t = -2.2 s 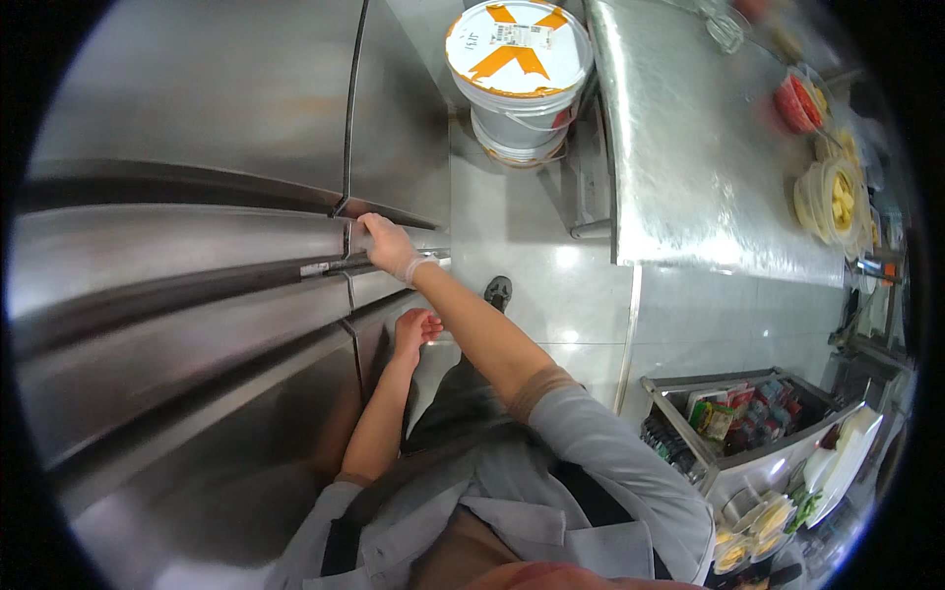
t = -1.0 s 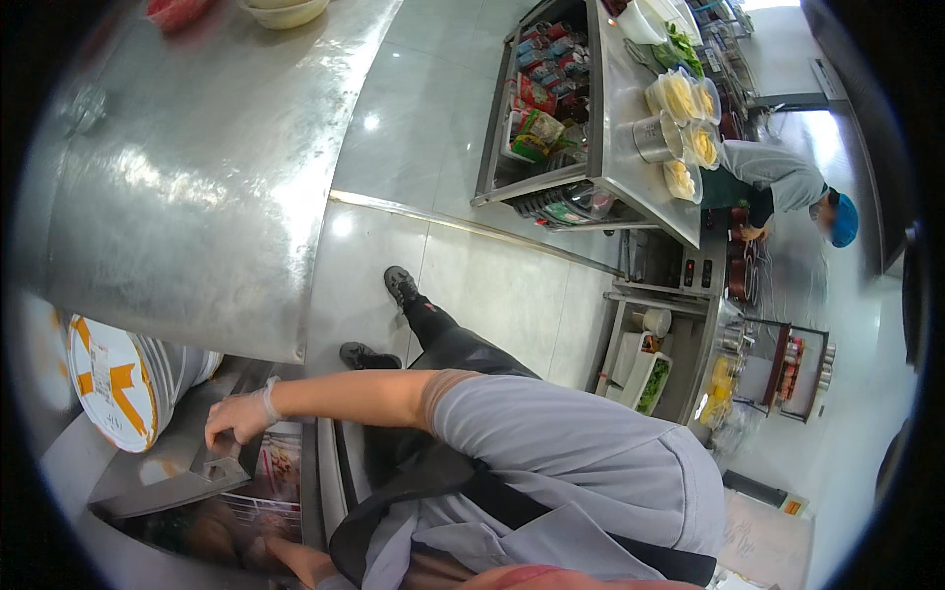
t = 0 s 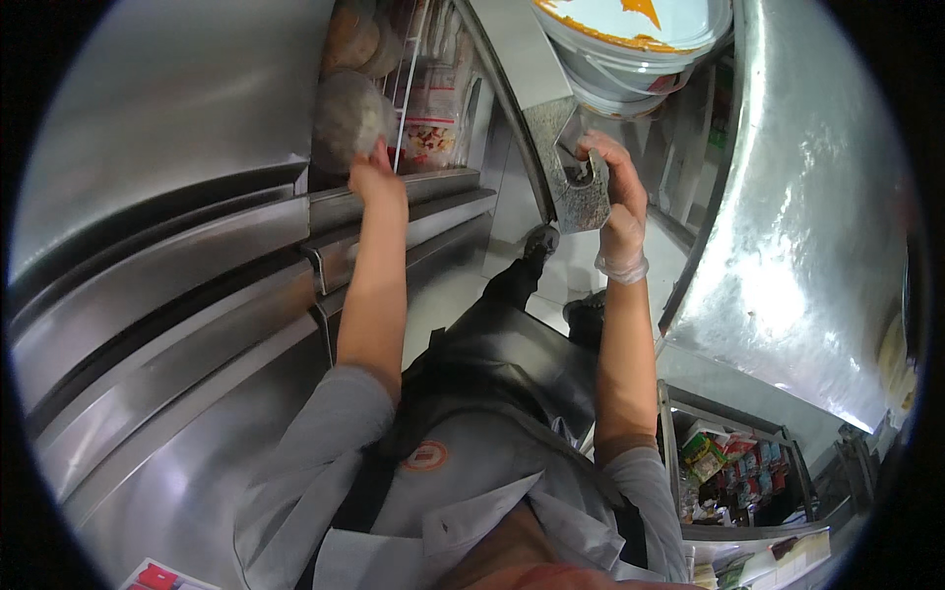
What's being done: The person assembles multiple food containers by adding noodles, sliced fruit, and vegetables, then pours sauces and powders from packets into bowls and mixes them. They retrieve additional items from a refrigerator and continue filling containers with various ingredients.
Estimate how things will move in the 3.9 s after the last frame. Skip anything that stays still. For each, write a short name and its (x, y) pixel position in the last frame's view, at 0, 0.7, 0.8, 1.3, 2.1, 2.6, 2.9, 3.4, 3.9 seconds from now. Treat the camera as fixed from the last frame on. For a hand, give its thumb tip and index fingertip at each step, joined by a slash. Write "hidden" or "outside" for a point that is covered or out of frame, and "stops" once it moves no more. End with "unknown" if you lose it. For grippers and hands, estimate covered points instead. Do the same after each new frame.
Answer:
lidded plastic tub of white food pieces: (351, 118) (665, 218) (753, 211) (826, 166) stops
plastic tub of orange food pieces: (351, 37) (350, 30) (349, 29) (348, 24) (340, 32) (380, 66) (505, 265) (632, 559) (654, 566)
translucent round plastic lid: hidden hidden hidden hidden (385, 61) (826, 352) (849, 266) stops
left hand: (353, 151)/(357, 143) (496, 186)/(521, 167) (427, 138)/(457, 134) (323, 35)/(336, 35) (351, 30)/(349, 31) (392, 98)/(383, 81) (504, 222)/(512, 207) (643, 525)/(660, 521) (656, 545)/(665, 541)
right hand: (601, 205)/(584, 146) (754, 252)/(746, 203) (806, 260)/(799, 223) (530, 252)/(531, 200) (411, 80)/(407, 83) (795, 404)/(788, 391) (748, 354)/(763, 357) (635, 532)/(658, 547) (647, 553)/(662, 562)

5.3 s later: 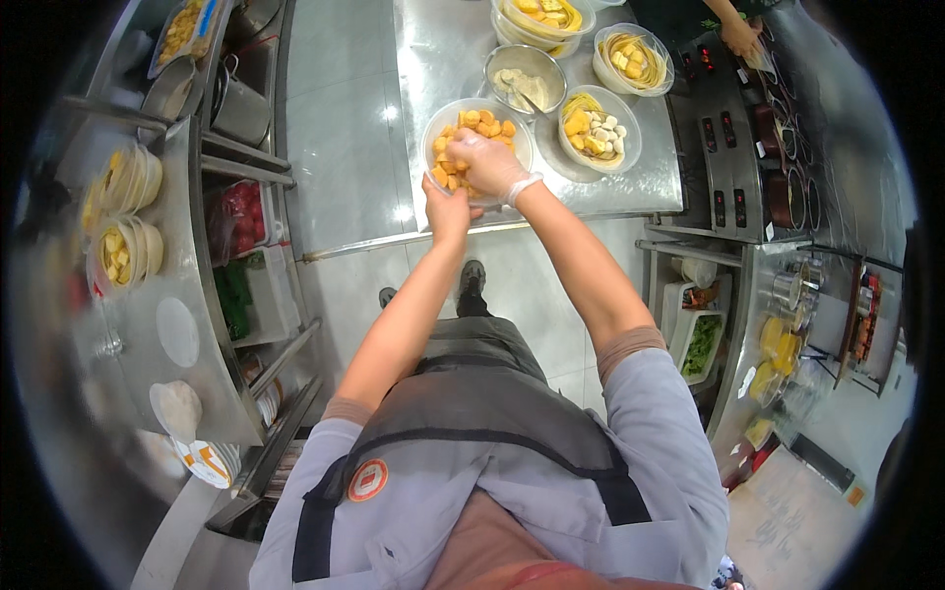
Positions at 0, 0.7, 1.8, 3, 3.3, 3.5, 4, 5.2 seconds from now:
plastic tub of orange food pieces: (475, 147) (484, 151) (484, 151) (484, 151) (484, 151) (484, 151) (480, 152) (342, 357)
handful of orange food pieces: hidden hidden hidden (557, 145) (605, 117) (605, 117) (605, 117) hidden
left hand: (463, 187)/(435, 167) (457, 168)/(454, 155) (458, 164)/(445, 158) (479, 165)/(462, 151) (474, 173)/(459, 156) (470, 168)/(458, 153) (456, 164)/(450, 160) (362, 386)/(372, 379)
right hand: (466, 165)/(454, 156) (478, 162)/(477, 147) (471, 161)/(472, 147) (548, 141)/(549, 133) (630, 116)/(634, 110) (591, 173)/(587, 164) (465, 176)/(462, 147) (332, 328)/(321, 324)

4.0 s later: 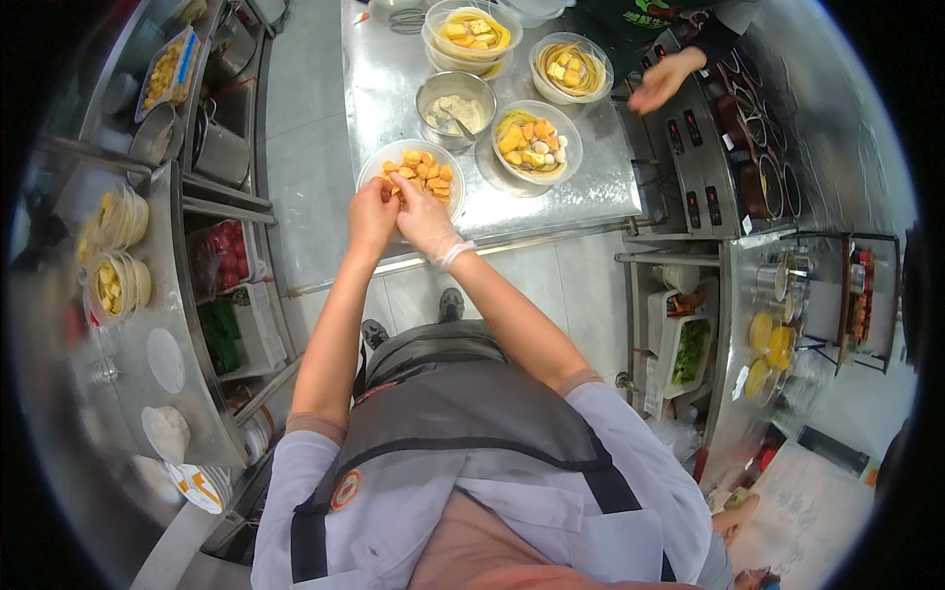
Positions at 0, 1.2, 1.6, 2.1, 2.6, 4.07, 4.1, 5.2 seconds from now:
plastic tub of orange food pieces: (412, 181) (306, 385) (287, 500) (217, 454) (216, 464) (150, 447) stops
translucent round plastic lid: (165, 358) (165, 358) (169, 362) (208, 464) (218, 461) (147, 448) stops
plastic bowl of noodles and tofu puffs: (108, 286) (108, 286) (108, 286) (108, 286) (108, 286) (105, 285) (104, 287) (117, 350)
metal spoon: hidden hidden hidden hidden hidden (88, 304) (88, 304) (104, 286)
left hand: (395, 195)/(389, 192) (329, 410)/(339, 403) (313, 512)/(316, 503) (229, 472)/(242, 455) (230, 472)/(234, 462) (109, 307)/(110, 316) (108, 310)/(111, 317) (122, 375)/(128, 376)
right hand: (401, 206)/(398, 179) (289, 352)/(281, 349) (204, 371)/(185, 373) (234, 454)/(224, 469) (210, 449)/(190, 438) (109, 240)/(112, 233) (103, 243)/(107, 237) (103, 279)/(109, 273)

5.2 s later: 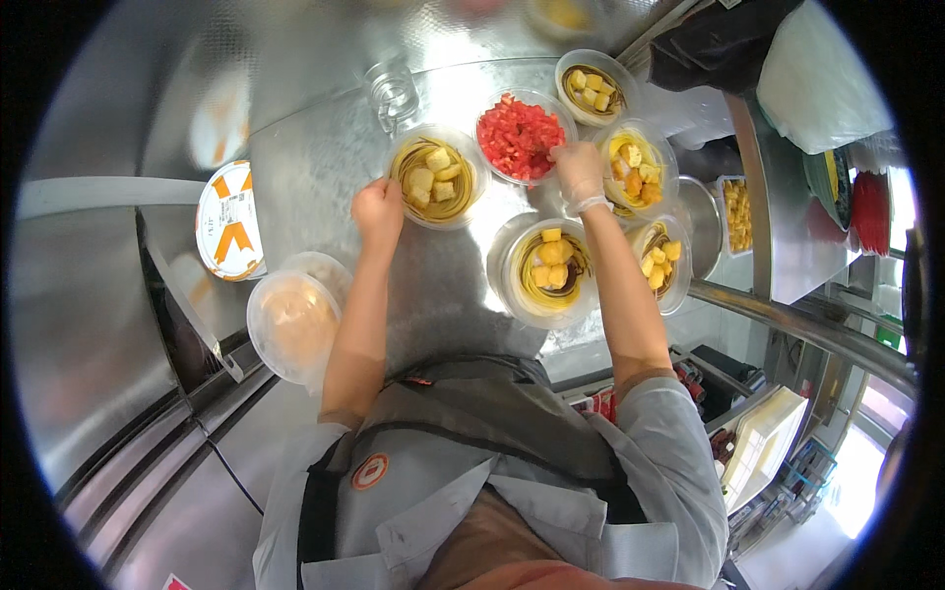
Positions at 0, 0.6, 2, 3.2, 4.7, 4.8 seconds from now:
plastic bowl of noodles and tofu puffs: (436, 178) (428, 151) (459, 136) (477, 129) (561, 556) (563, 560)
metal spoon: (543, 152) (529, 133) (578, 139) (551, 141) hidden hidden
left hand: (391, 184)/(390, 197) (389, 155)/(385, 163) (402, 130)/(405, 145) (415, 110)/(415, 125) (529, 535)/(526, 525) (532, 517)/(528, 507)
right hand: (555, 149)/(559, 157) (545, 153)/(547, 161) (595, 172)/(595, 174) (587, 163)/(584, 166) (551, 568)/(545, 567) (544, 568)/(538, 564)

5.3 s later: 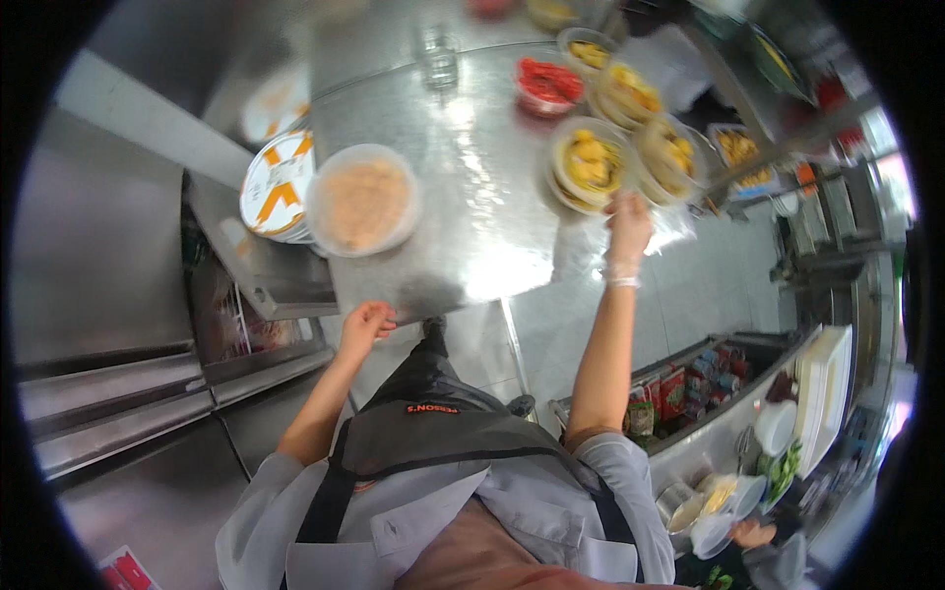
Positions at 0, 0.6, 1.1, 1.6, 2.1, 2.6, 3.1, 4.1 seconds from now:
lidded plastic tub of white food pieces: hidden hidden (393, 232) (258, 339) (210, 277) hidden hidden hidden
plastic tub of orange food pieces: (363, 201) (381, 191) (417, 199) (345, 304) (333, 367) (258, 337) (223, 331) hidden
translucent round plastic lid: (363, 199) (380, 190) (415, 195) (351, 298) (337, 362) (257, 337) hidden hidden
left hand: (384, 305)/(389, 306) (338, 217)/(352, 213) (377, 257)/(382, 264) (257, 372)/(260, 371) (203, 287)/(206, 286) (242, 389)/(242, 382) (236, 362)/(232, 354) (259, 318)/(246, 313)
right hand: (609, 199)/(602, 208) (428, 172)/(426, 172) (478, 183)/(474, 182) (396, 284)/(405, 273) (362, 358)/(377, 358) (276, 334)/(281, 337) (224, 333)/(225, 331) (591, 505)/(586, 500)

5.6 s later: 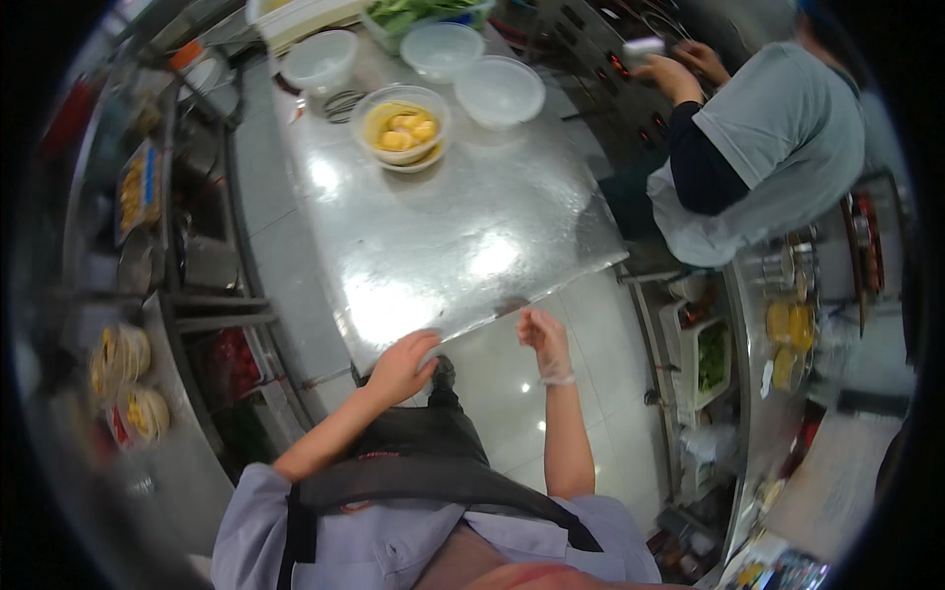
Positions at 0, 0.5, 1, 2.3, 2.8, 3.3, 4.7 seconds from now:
stack of plastic noodle bowls: (140, 416) (140, 416) (140, 416) (155, 434) (179, 405) (437, 253) (508, 105)
stack of plastic noodle bowls: (124, 354) (124, 354) (124, 354) (141, 351) (245, 335) (512, 69) (500, 43)
empty clear plastic bowl: (499, 91) (501, 90) (469, 51) (323, 49) (323, 49) (323, 49) hidden
empty clear plastic bowl: (442, 50) (442, 50) (458, 57) (324, 57) (324, 57) (324, 57) hidden
plastic bowl of noodles and yellow chunks: (403, 128) (403, 128) (403, 128) (403, 128) (403, 128) (403, 128) (505, 204)
left hand: (432, 361)/(435, 343) (272, 420)/(273, 416) (209, 374)/(211, 373) (178, 462)/(178, 457) (187, 432)/(189, 416) (411, 304)/(419, 292) (470, 216)/(466, 208)
right hand: (533, 309)/(521, 311) (529, 115)/(529, 127) (509, 67)/(513, 68) (171, 344)/(174, 343) (299, 345)/(301, 339) (555, 86)/(552, 91) (573, 379)/(568, 375)

